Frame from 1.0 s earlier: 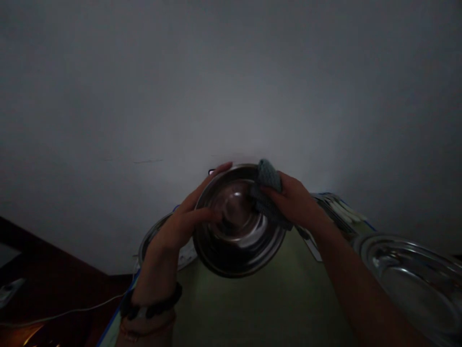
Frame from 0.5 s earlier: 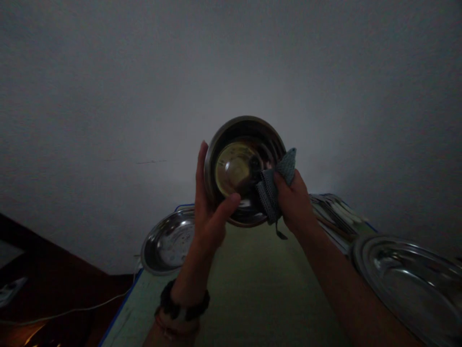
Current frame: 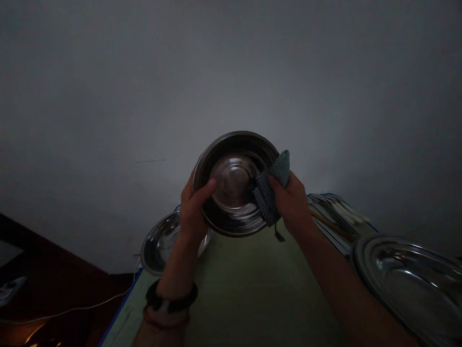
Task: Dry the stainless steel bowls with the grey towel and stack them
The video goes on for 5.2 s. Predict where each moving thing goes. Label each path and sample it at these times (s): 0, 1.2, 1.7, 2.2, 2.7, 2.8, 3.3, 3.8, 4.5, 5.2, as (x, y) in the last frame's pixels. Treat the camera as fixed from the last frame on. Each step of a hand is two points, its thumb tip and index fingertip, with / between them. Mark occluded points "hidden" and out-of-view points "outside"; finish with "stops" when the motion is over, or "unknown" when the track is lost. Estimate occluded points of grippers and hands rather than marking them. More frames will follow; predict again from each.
stainless steel bowl: (238, 183) (226, 190) (253, 201) (266, 201) (224, 190) (224, 191) (265, 200) (250, 191) (253, 201) (227, 187)
grey towel: (271, 189) hidden (261, 188) (255, 170) (264, 194) (263, 194) (250, 185) (233, 188) (263, 188) (223, 215)
left hand: (216, 178)/(213, 155) (208, 170)/(213, 161) (241, 176)/(241, 159) (249, 178)/(250, 160) (200, 163)/(206, 151) (198, 163)/(205, 152) (242, 174)/(246, 157) (220, 169)/(227, 153) (227, 171)/(240, 163) (186, 164)/(205, 169)

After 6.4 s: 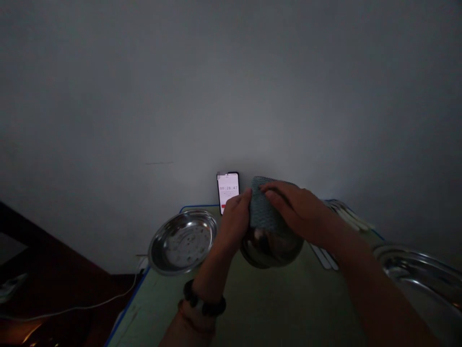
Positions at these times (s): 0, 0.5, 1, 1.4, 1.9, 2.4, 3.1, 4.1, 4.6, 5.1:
stainless steel bowl: (271, 235) (268, 221) (240, 188) (241, 181) (262, 230) (260, 202) (279, 239) (283, 240) (246, 183) (267, 203)
grey towel: (267, 202) (287, 190) (274, 184) (250, 191) (268, 197) (301, 178) (270, 198) (320, 212) (320, 200) (319, 188)
left hand: (251, 186)/(259, 203) (250, 178)/(249, 208) (198, 180)/(211, 175) (209, 185)/(228, 180) (253, 178)/(255, 218) (216, 173)/(228, 192) (258, 184)/(276, 199) (274, 198)/(261, 229) (191, 178)/(217, 176) (220, 170)/(234, 183)
right hand: (263, 199)/(252, 191) (284, 177)/(268, 166) (284, 174)/(278, 157) (241, 207)/(247, 174) (270, 188)/(255, 168) (299, 167)/(279, 158) (270, 193)/(254, 176) (297, 192)/(297, 203) unknown

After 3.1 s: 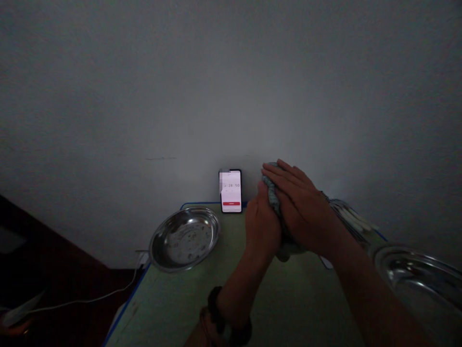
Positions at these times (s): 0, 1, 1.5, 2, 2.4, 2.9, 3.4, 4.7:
stainless steel bowl: (284, 237) (290, 238) (252, 179) (273, 201) (264, 189) (266, 178) (270, 216) (231, 168)
grey towel: (273, 196) (326, 211) (326, 199) (325, 187) (306, 190) (296, 202) hidden (272, 257)
left hand: (263, 181)/(281, 197) (281, 195)/(266, 227) (195, 173)/(221, 171) (224, 166)/(238, 179) (220, 175)/(233, 179) (242, 194)/(250, 186) (227, 172)/(236, 188) (179, 170)/(188, 205)
right hand: (276, 190)/(259, 172) (305, 190)/(304, 201) unknown

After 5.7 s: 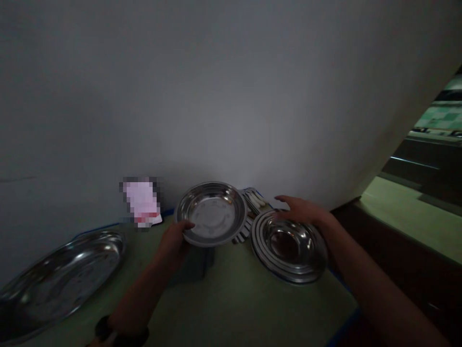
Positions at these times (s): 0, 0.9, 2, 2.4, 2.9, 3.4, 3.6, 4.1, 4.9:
stainless steel bowl: hidden (208, 242) (284, 282) (290, 267) hidden hidden hidden hidden hidden
grey towel: (193, 264) (193, 264) (193, 264) (193, 264) (193, 264) (193, 264) (193, 264) (193, 264) (211, 229)
stack of stainless steel bowls: (289, 246) (250, 233) (282, 246) (290, 237) (290, 246) stops
stainless steel bowl: (63, 280) (63, 280) (63, 280) (63, 280) (63, 280) (58, 283) (63, 285) (60, 258) (170, 267)
right hand: (271, 215)/(270, 204) (256, 214)/(250, 209) (277, 222)/(276, 216) (280, 212)/(281, 205) (171, 276)/(176, 252) (162, 277)/(163, 258) (161, 278)/(163, 259) (150, 296)/(163, 258) (207, 232)/(201, 228)

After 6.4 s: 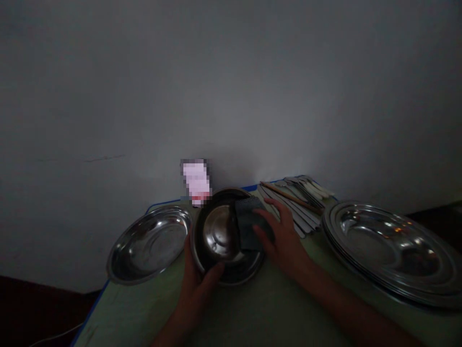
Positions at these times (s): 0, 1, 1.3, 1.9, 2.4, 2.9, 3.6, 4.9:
grey towel: (253, 224) (262, 211) (261, 217) (264, 216) (262, 214) (244, 169) (235, 193) (224, 182)
stainless steel bowl: (228, 236) (240, 219) (240, 215) (242, 214) (240, 212) (226, 202) (213, 232) (215, 232)
left hand: (218, 256)/(192, 228) (234, 240)/(227, 223) (224, 231)/(214, 217) (213, 224)/(208, 208) (227, 234)/(218, 216) (206, 176)/(209, 168) (187, 177)/(197, 189) (188, 182)/(198, 191)
right hand: (257, 227)/(255, 210) (262, 201)/(263, 198) (257, 205)/(255, 210) (261, 205)/(260, 206) (256, 207)/(257, 206) (247, 176)/(237, 164) (233, 171)/(222, 169) (219, 191)/(216, 172)

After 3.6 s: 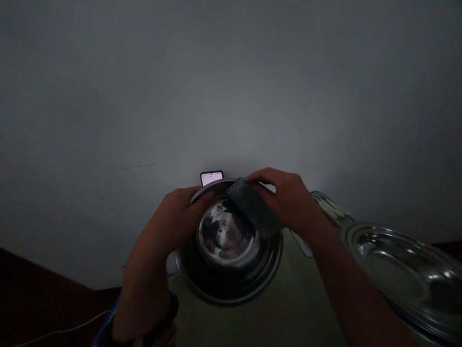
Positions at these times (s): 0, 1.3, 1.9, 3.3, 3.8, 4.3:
grey towel: (253, 205) (241, 194) (259, 191) (274, 186) (242, 203) (264, 192)
stainless steel bowl: (230, 241) (229, 242) (224, 193) (246, 175) (244, 222) (243, 210)
left hand: (217, 191)/(221, 201) (216, 195)/(222, 203) (200, 175)/(204, 173) (223, 183)/(220, 173) (227, 212)/(229, 210) (217, 209)/(224, 201)
right hand: (255, 187)/(246, 185) (240, 203)/(238, 185) (256, 185)/(261, 176) (266, 180)/(268, 171) (260, 204)/(237, 198) (260, 198)/(256, 192)

